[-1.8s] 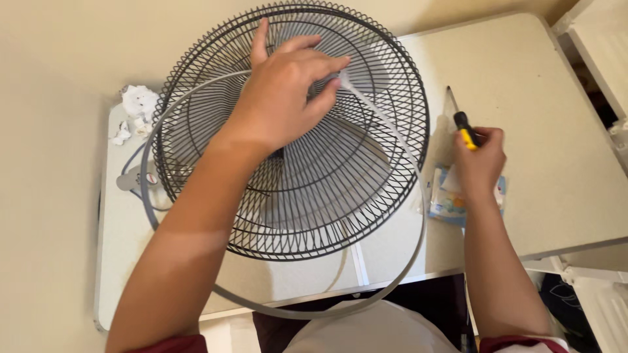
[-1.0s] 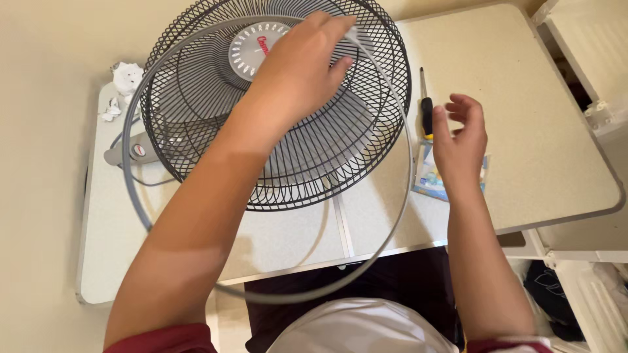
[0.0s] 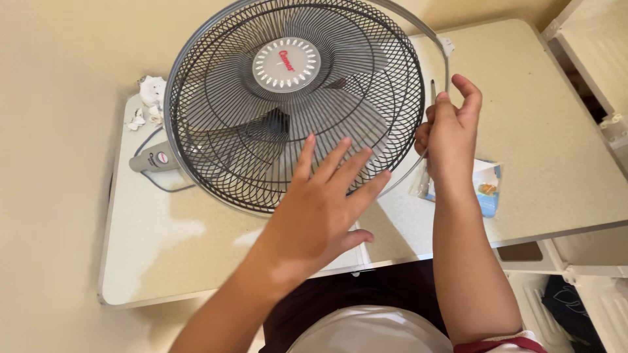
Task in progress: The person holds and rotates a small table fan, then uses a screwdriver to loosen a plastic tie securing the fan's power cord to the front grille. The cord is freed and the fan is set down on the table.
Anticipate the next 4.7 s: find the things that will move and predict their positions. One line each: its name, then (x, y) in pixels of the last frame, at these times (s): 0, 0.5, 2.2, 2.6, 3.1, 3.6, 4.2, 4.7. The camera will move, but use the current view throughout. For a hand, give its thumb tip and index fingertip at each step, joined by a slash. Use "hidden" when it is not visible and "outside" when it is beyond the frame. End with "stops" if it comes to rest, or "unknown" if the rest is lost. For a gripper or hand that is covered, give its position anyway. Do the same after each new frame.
grey plastic fan rim ring: (306, 98) (300, 101) (294, 110) (294, 110) (294, 110) (295, 89) (298, 92) (298, 85)
Cosmos fan with black wire grille: (294, 100) (296, 102) (282, 95) (284, 97) (290, 97) (296, 97) (302, 106) (314, 101)
left hand: (371, 238)/(388, 174) (350, 205)/(365, 183) (348, 207)/(364, 188) (347, 209)/(364, 189) (350, 208)/(367, 185) (352, 195)/(361, 175) (157, 129)/(149, 124) (168, 137)/(166, 122)
right hand: (443, 93)/(453, 79) (444, 106)/(450, 90) (463, 311)/(459, 268) (456, 308)/(462, 265) (457, 185)/(453, 160) (438, 68)/(426, 60) (433, 65)/(430, 52) (435, 68)/(431, 50)

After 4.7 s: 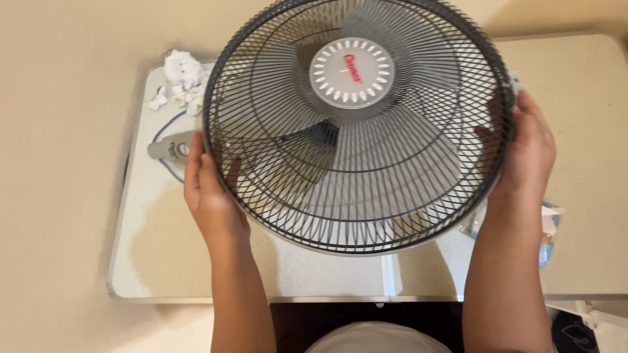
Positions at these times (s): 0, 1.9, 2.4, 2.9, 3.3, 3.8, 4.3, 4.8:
left hand: (202, 157)/(201, 135) (215, 177)/(200, 154) (205, 174)/(200, 150) (206, 174)/(199, 150) (208, 174)/(200, 144) (204, 168)/(200, 139) (203, 158)/(201, 132) (200, 142)/(203, 121)

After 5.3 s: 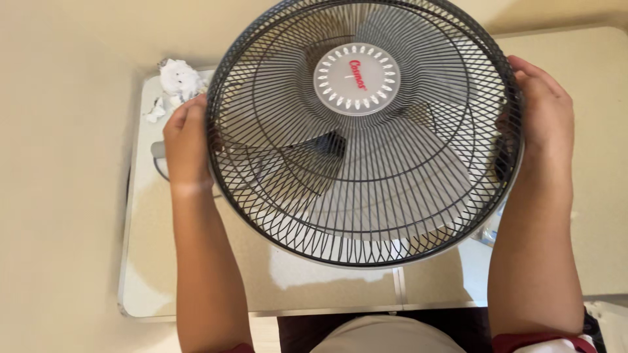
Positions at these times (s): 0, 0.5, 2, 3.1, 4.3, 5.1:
left hand: (197, 101)/(210, 94) (203, 80)/(215, 94) (206, 73)/(227, 74) (203, 87)/(213, 76) (207, 97)/(215, 86) (207, 99)/(214, 86)
right hand: (522, 76)/(508, 59) (523, 76)/(515, 73) (503, 67)/(495, 62) (505, 64)/(500, 58) (519, 75)/(510, 62) (515, 75)/(506, 58)

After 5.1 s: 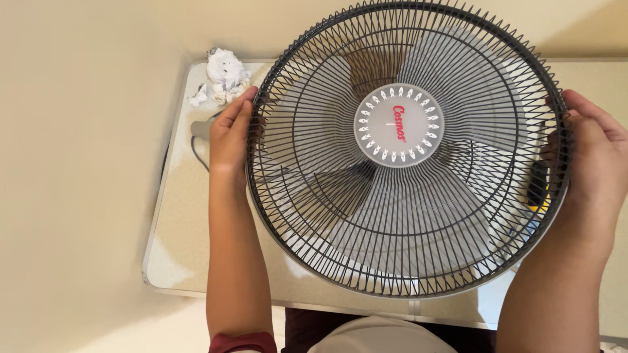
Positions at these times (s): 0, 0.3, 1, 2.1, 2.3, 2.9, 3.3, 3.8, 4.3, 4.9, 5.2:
left hand: (249, 101)/(256, 89) (250, 101)/(256, 88) (242, 99)/(256, 91) (253, 67)/(267, 75) (265, 66)/(280, 71) (261, 75)/(279, 71) (257, 75)/(273, 67) (260, 76)/(274, 67) (278, 87)/(265, 73) (271, 200)/(244, 173) (250, 203)/(245, 174)
right hand: (572, 115)/(566, 96) (569, 116)/(561, 97) (579, 112)/(565, 90) (560, 77)/(542, 79) (563, 81)/(546, 84) (553, 50)/(528, 52) (538, 30)/(513, 41) (539, 51)/(516, 52) (531, 62)/(515, 60) (543, 44)/(525, 53) (542, 44)/(522, 51)

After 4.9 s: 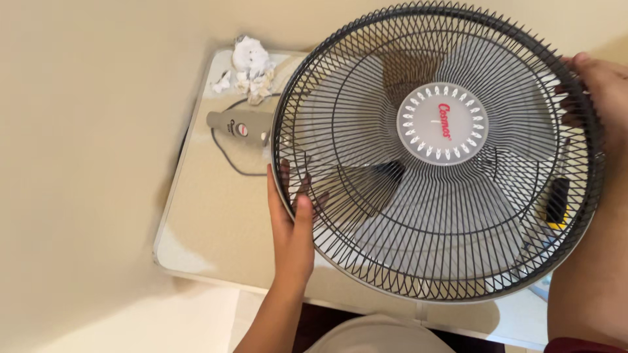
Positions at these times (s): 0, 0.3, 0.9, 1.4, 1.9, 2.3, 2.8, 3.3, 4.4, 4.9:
Cosmos fan with black wire grille: (439, 152) (438, 151) (438, 149) (436, 152) (436, 152) (433, 149) (431, 154) (426, 156) (429, 154) (432, 159)
left hand: (301, 192)/(272, 163) (279, 193)/(271, 164) (285, 209)/(278, 179) (286, 210)/(276, 180) (329, 264)/(283, 207) (333, 274)/(284, 206) (332, 261)/(283, 203) (327, 273)/(286, 208) (267, 152)/(272, 127) (270, 158)/(271, 134)
right hand: (583, 59)/(560, 67) (580, 59)/(557, 65) (566, 83)/(558, 80) (597, 205)/(595, 174) (585, 229)/(599, 191) (572, 232)/(596, 190) (574, 234)/(597, 189) (611, 163)/(607, 146) (588, 184)/(586, 160) (611, 183)/(598, 158)

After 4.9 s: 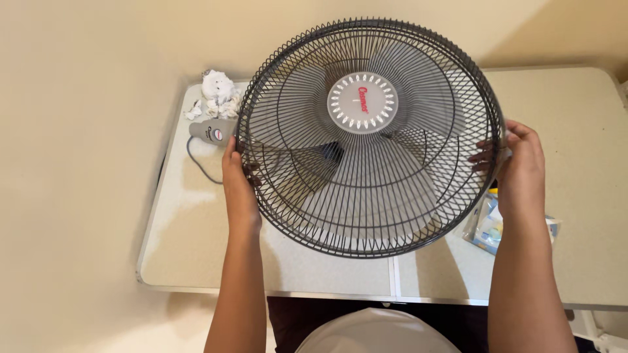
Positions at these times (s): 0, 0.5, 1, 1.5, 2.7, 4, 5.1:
left hand: (232, 152)/(234, 135) (232, 156)/(234, 140) (229, 152)/(233, 141) (239, 149)/(234, 134) (229, 125)/(244, 115) (233, 112)/(243, 106) (234, 112)/(241, 109)
right hand: (511, 136)/(501, 119) (503, 130)/(491, 125) (504, 130)/(488, 109) (506, 124)/(490, 101) (500, 104)/(487, 101) (496, 88)/(477, 84) (492, 94)/(479, 82)

